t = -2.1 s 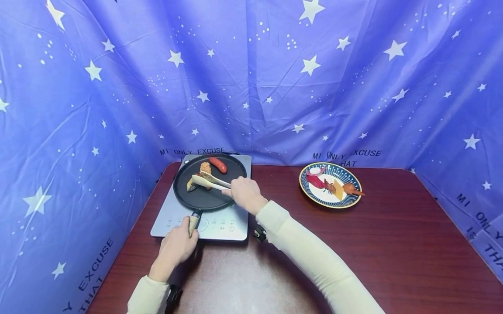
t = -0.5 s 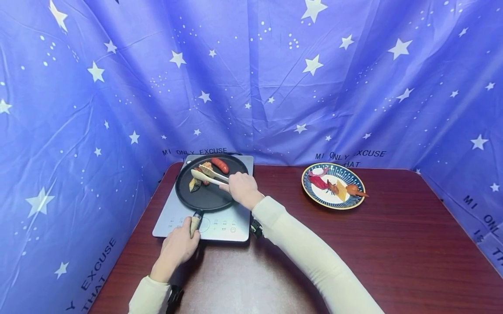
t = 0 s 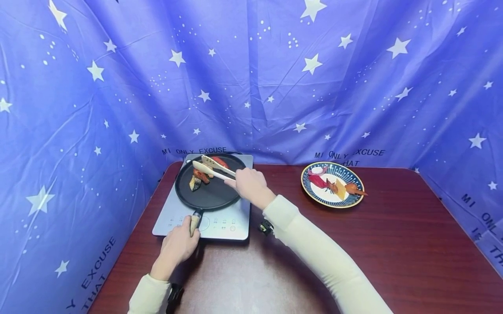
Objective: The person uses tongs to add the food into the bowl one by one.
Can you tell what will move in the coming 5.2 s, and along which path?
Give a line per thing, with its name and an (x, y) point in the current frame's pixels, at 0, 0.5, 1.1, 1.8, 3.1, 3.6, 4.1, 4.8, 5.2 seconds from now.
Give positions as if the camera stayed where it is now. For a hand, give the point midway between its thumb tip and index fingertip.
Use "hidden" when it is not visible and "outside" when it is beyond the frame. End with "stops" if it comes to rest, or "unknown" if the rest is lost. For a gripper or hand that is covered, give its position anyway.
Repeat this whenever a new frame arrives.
cream-tipped kitchen tongs: (217, 170) (249, 172) (282, 176) (318, 183) (357, 196) (350, 194) (344, 192) (345, 194) (349, 191)
right hand: (240, 183) (272, 185) (306, 194) (343, 200) (383, 211) (374, 210) (368, 206) (371, 210) (372, 209)

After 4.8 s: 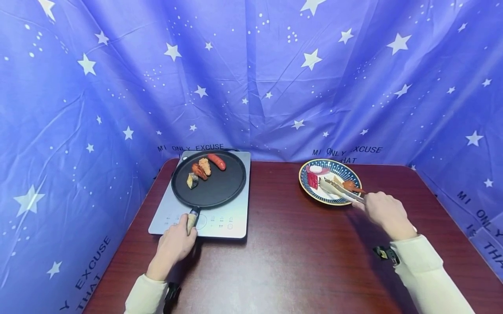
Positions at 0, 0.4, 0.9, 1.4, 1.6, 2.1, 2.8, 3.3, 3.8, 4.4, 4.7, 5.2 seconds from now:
cream-tipped kitchen tongs: (343, 192) (347, 189) (345, 185) (342, 183) (336, 179) (317, 175) (279, 178) (262, 181) (249, 187) (238, 191) (234, 193) (230, 193)
small dark brown chicken wing: (326, 184) (328, 179) (327, 174) (321, 170) (315, 166) (294, 161) (256, 164) (239, 169) (228, 178) (219, 185) (215, 188) (212, 187)
right hand: (369, 208) (371, 207) (370, 205) (368, 202) (364, 201) (344, 195) (308, 197) (290, 199) (278, 202) (266, 204) (263, 204) (257, 204)

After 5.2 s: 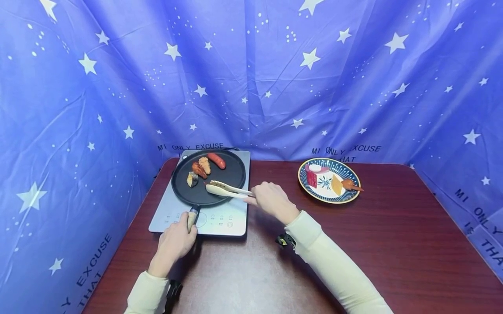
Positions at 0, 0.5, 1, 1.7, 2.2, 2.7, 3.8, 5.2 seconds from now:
cream-tipped kitchen tongs: (229, 191) (225, 192) (222, 194) (215, 192) (211, 192) (209, 192) (262, 179) (324, 186)
small dark brown chicken wing: (211, 186) (208, 187) (203, 188) (198, 187) (195, 187) stops
right hand: (256, 202) (251, 202) (248, 203) (241, 204) (237, 203) (234, 203) (285, 195) (345, 202)

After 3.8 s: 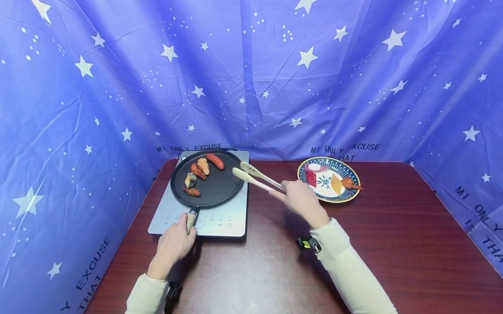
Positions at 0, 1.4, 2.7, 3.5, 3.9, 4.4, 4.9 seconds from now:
cream-tipped kitchen tongs: (260, 179) (323, 185) (330, 186) (331, 186) (334, 185) (340, 183) (336, 179)
red slice of raw meat: (310, 178) (310, 178) (310, 178) (312, 171) (311, 170) (314, 166) (311, 161)
right hand: (284, 195) (345, 201) (352, 205) (354, 205) (357, 205) (360, 202) (362, 202)

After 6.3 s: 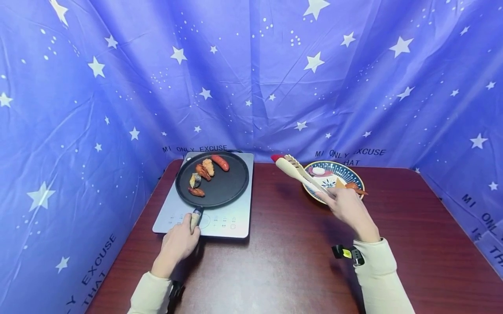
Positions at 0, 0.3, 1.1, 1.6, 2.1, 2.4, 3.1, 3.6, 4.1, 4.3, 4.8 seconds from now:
cream-tipped kitchen tongs: (303, 176) (288, 176) (265, 177) (259, 179) (255, 178) (254, 176) (250, 171) (249, 168) stops
red slice of raw meat: (278, 159) (263, 160) (240, 164) (236, 167) (233, 167) (232, 165) (232, 161) stops
right hand: (331, 200) (317, 199) (290, 197) (284, 197) (279, 195) (277, 192) (272, 184) (269, 181) (269, 181) (267, 181) (264, 182)

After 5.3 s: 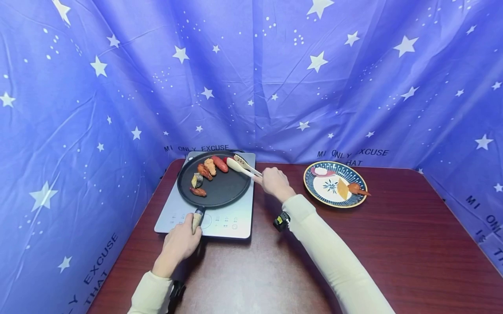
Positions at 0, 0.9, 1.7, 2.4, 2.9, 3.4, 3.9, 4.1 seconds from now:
cream-tipped kitchen tongs: (247, 169) (243, 165) (278, 159) (311, 170) (331, 170) (338, 171) (343, 176) (344, 179)
right hand: (265, 181) (262, 178) (298, 174) (332, 182) (352, 185) (359, 187) (364, 192) (367, 196)

